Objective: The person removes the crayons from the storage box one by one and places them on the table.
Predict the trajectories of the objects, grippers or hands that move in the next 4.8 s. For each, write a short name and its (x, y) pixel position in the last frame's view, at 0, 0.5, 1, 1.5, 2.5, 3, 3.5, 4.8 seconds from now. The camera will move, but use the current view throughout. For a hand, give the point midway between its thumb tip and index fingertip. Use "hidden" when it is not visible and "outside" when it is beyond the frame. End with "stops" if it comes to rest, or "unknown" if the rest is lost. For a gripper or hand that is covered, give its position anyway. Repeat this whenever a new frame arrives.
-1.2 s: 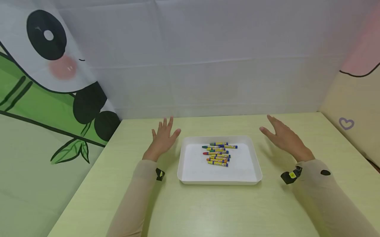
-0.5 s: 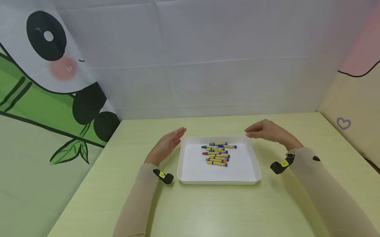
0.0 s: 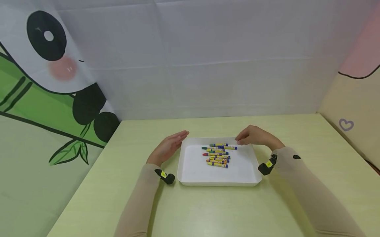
blue crayon: (229, 147) (229, 147) (229, 141) (229, 141) (228, 144) (233, 139) (245, 127) (258, 136)
right hand: (231, 141) (230, 142) (229, 141) (230, 143) (231, 146) (235, 141) (246, 131) (258, 139)

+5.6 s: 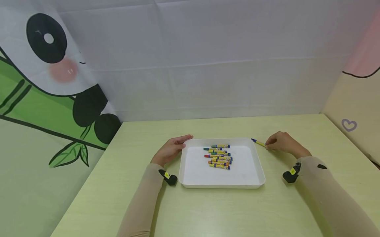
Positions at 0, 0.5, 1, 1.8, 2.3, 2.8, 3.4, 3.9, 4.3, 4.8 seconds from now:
right hand: (259, 147) (260, 143) (257, 139) (244, 137) (235, 143) (228, 152) (226, 157) (226, 158) (225, 157) (225, 153)

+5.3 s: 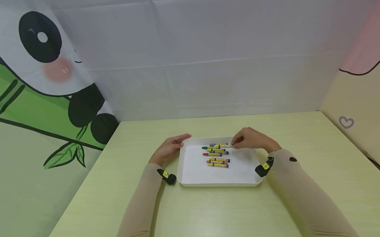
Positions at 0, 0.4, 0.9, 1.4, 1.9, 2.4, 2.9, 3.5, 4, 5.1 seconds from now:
yellow-green crayon: (223, 146) (230, 139) (242, 131) (252, 134) (259, 138) (261, 139) stops
right hand: (227, 146) (233, 140) (243, 134) (253, 137) (259, 141) (261, 142) (262, 142) (262, 143) (262, 141) (236, 137)

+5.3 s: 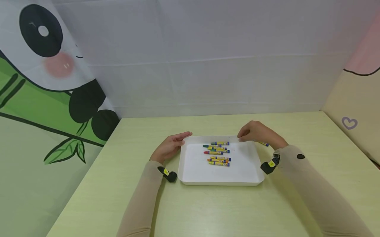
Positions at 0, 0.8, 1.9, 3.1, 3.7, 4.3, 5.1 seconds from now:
golden yellow crayon: (221, 158) (221, 158) (220, 161) (228, 149) (237, 141) (251, 136) (263, 136)
right hand: (234, 139) (224, 154) (222, 162) (231, 151) (240, 144) (252, 139) (265, 140)

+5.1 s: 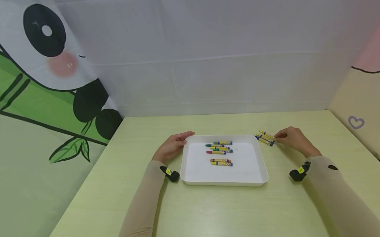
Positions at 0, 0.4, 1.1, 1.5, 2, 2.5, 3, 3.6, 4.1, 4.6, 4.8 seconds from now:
right hand: (269, 139) (270, 140) (271, 142) (270, 139) (261, 134) (246, 135) (231, 140) (223, 154) (222, 160) stops

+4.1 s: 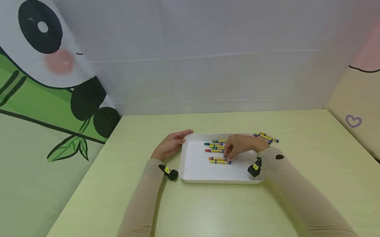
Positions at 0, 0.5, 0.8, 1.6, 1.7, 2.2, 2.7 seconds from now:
orange crayon: (219, 159) (219, 158) (219, 158) (220, 153) (220, 152) (227, 144) (239, 136)
right hand: (221, 158) (221, 159) (222, 159) (222, 154) (223, 152) (229, 146) (240, 140)

